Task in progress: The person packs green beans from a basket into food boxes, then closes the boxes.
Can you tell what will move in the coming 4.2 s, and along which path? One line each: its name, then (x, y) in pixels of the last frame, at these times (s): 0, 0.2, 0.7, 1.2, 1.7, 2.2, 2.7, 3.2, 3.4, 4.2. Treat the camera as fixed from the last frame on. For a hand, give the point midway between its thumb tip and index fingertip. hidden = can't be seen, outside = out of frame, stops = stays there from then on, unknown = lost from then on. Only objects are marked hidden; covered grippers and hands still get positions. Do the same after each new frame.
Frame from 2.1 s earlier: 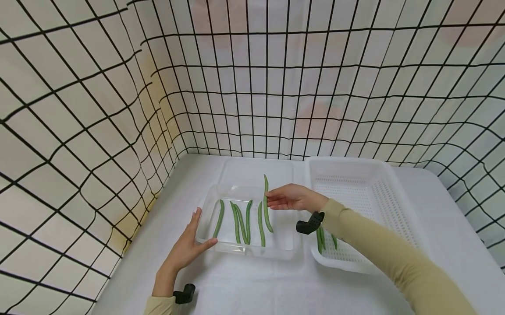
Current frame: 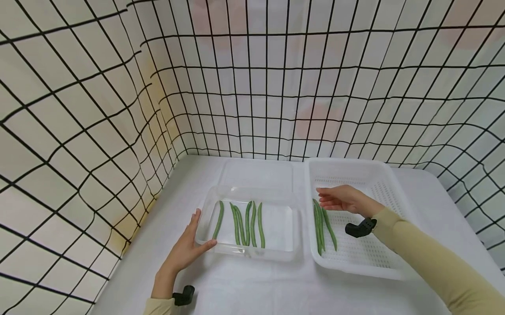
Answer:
green bean: (328, 225) (328, 225) (328, 225) (327, 225) (325, 224) (326, 220) (322, 210) (312, 205) (304, 205) (261, 213)
right hand: (320, 193) (329, 199) (331, 216) (326, 218) (325, 218) (329, 212) (326, 201) (316, 196) (307, 195) (265, 205)

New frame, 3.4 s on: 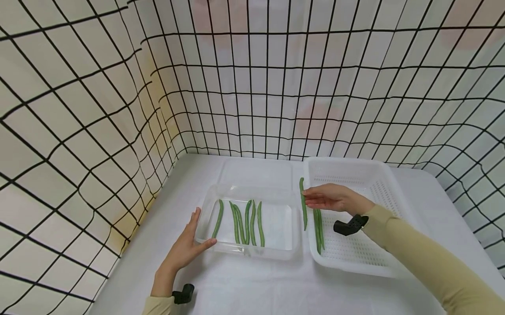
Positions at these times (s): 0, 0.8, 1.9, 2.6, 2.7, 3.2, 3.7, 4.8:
green bean: (304, 204) (261, 212) (256, 223) stops
green bean: (320, 224) (320, 224) (320, 224) (320, 224) (320, 224) (320, 224) (321, 220) (325, 206)
right hand: (307, 194) (265, 204) (274, 196) (326, 194) (327, 199) (326, 212) (320, 212) (327, 195)

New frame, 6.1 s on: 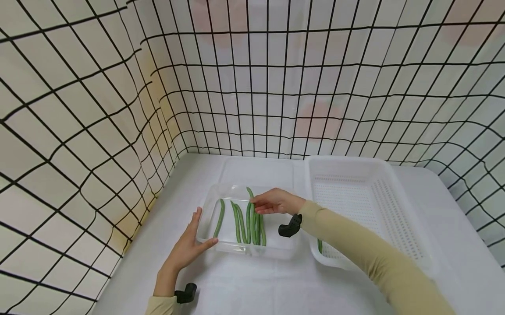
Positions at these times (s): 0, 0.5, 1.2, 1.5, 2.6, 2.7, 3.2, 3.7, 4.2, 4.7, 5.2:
green bean: (253, 213) (247, 219) (243, 221) stops
green bean: (320, 245) (320, 245) (320, 245) (320, 245) (320, 245) (320, 245) (317, 228) (319, 224) (325, 214) (321, 201) (293, 201)
right hand: (255, 202) (254, 207) (266, 198) (291, 184) (324, 210) (321, 211) (318, 210) (323, 204) (328, 194) (323, 181) (294, 180)

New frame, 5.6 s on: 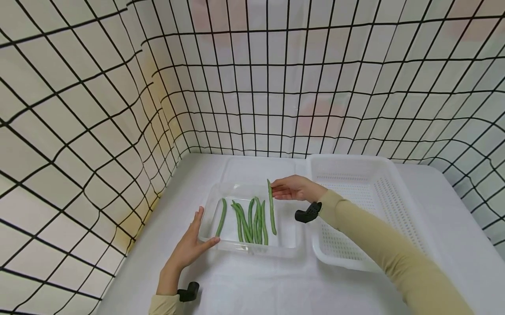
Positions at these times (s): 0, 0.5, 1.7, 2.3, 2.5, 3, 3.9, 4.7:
green bean: (271, 207) (267, 217) (274, 224) stops
translucent plastic box lid: (259, 173) (259, 173) (259, 173) (259, 173) (259, 173) (259, 174) (255, 170) (242, 190)
right hand: (274, 186) (270, 196) (285, 170) (289, 175) (287, 176) (285, 174) (288, 167) (280, 196)

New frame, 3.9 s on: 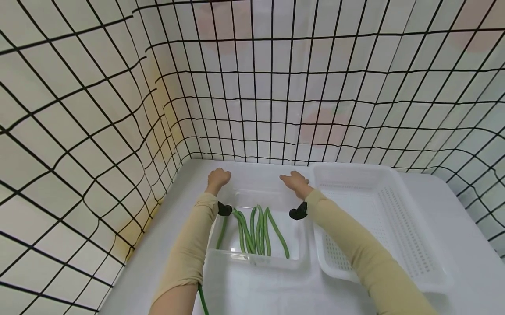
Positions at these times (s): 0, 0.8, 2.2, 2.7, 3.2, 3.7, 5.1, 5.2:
translucent plastic box lid: (259, 178) (247, 199) (256, 225) (257, 222) stops
left hand: (229, 175) (208, 197) (212, 230) (213, 224) stops
right hand: (291, 174) (284, 204) (291, 240) (292, 237) (295, 237) (297, 238) (297, 231) (297, 231)

